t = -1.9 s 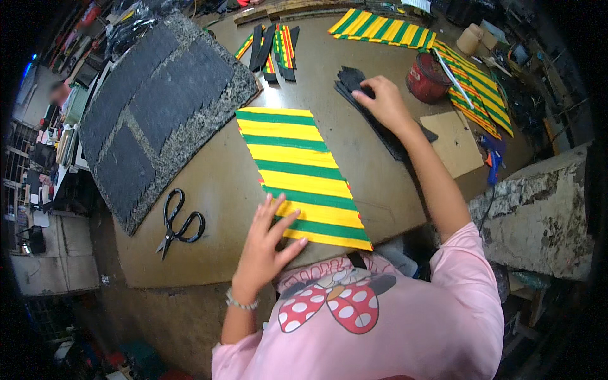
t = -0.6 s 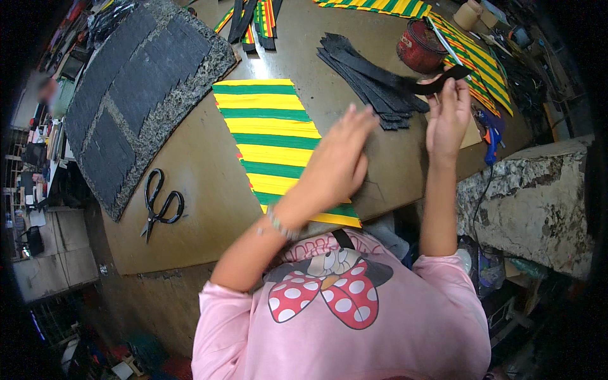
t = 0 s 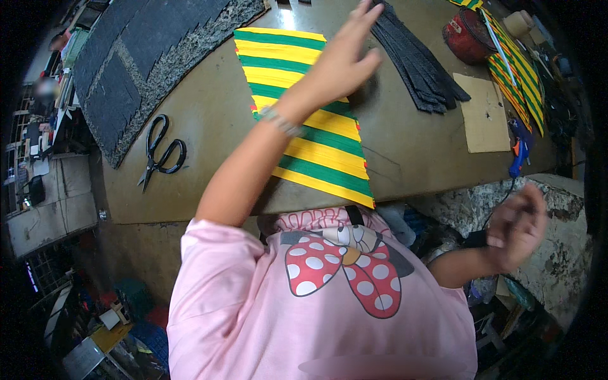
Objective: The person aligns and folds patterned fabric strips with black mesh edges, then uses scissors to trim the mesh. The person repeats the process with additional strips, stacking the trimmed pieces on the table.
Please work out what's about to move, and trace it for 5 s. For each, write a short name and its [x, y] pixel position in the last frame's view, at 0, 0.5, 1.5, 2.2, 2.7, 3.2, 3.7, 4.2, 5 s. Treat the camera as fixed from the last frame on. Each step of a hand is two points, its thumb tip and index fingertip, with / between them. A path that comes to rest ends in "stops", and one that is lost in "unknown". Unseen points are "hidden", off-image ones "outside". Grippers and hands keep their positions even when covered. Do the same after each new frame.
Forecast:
black mesh strip: [401, 118] [318, 181] [302, 172] [308, 175] [315, 179] [316, 178] [315, 179] [329, 183] [335, 185]
left hand: [381, 52]/[382, 11] [259, 170]/[257, 153] [273, 170]/[266, 148] [275, 167]/[265, 144] [274, 169]/[276, 162] [273, 168]/[274, 162] [294, 181]/[299, 159] [317, 218]/[321, 180] [319, 215]/[324, 186]
right hand: [516, 210]/[526, 182] [305, 179]/[313, 174] [295, 172]/[304, 171] [308, 175]/[324, 173] [336, 185]/[349, 189] [334, 183]/[347, 187] [330, 183]/[343, 184] [350, 193]/[366, 195] [351, 193]/[365, 194]

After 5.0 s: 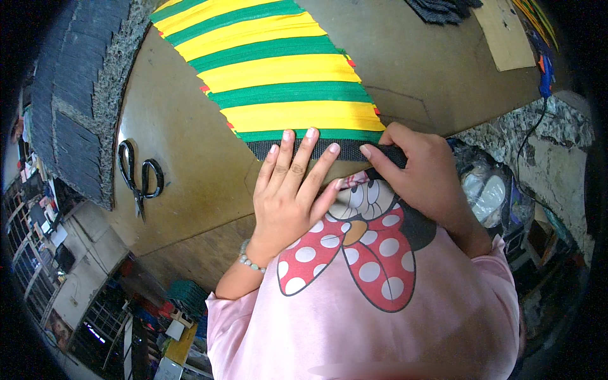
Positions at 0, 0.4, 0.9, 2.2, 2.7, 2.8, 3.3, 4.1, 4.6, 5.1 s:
black mesh strip: hidden hidden hidden hidden hidden hidden hidden outside outside [427, 134]
left hand: [335, 184]/[330, 148] [361, 187]/[353, 137] [355, 182]/[350, 137] [292, 179]/[281, 153] [297, 174]/[288, 149] [282, 171]/[270, 150] [287, 164]/[282, 156] [282, 162]/[280, 148] outside [251, 11]/outside
right hand: [367, 149]/[384, 145] [387, 152]/[407, 150] [400, 149]/[412, 154] [348, 181]/[342, 163] [369, 175]/[374, 152] [365, 168]/[375, 149] outside unknown

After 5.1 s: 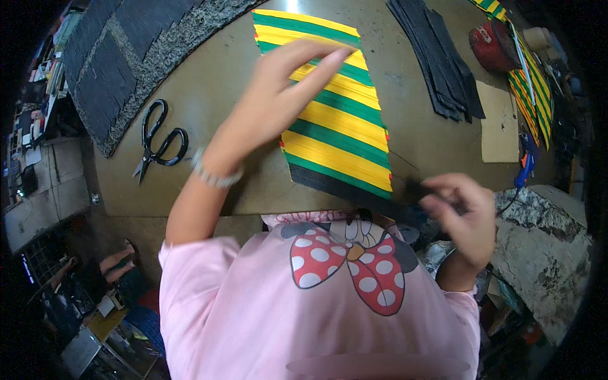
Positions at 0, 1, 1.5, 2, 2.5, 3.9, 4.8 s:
black mesh strip: [418, 191] [316, 142] [313, 142] [322, 141] [338, 150] stops
left hand: [343, 64]/[347, 46] [277, 126]/[287, 108] [278, 126]/[286, 108] [284, 132]/[286, 109] [278, 136]/[296, 127] [325, 179]/[331, 139] [344, 182]/[356, 146]
right hand: [432, 204]/[435, 187] [302, 132]/[314, 141] [299, 129]/[312, 139] [298, 130]/[314, 136] [353, 152]/[368, 157] [367, 155]/[380, 160] [370, 161]/[388, 168]

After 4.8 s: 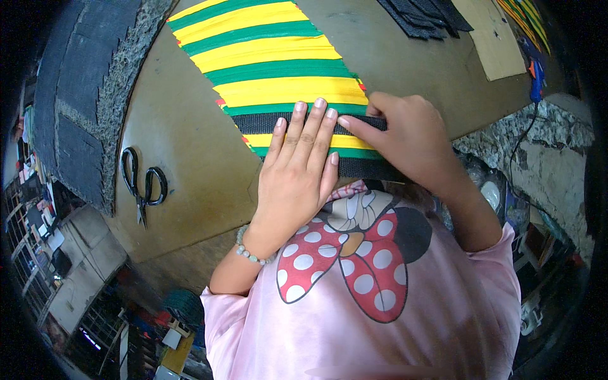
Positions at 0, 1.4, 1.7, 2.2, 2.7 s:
left hand: [333, 156]/[330, 110] [285, 158]/[275, 116] [284, 154]/[275, 115] [277, 142]/[278, 125] [266, 146]/[262, 133]
right hand: [353, 122]/[378, 122] [305, 163]/[288, 129] [379, 158]/[371, 128] [346, 158]/[337, 131] outside

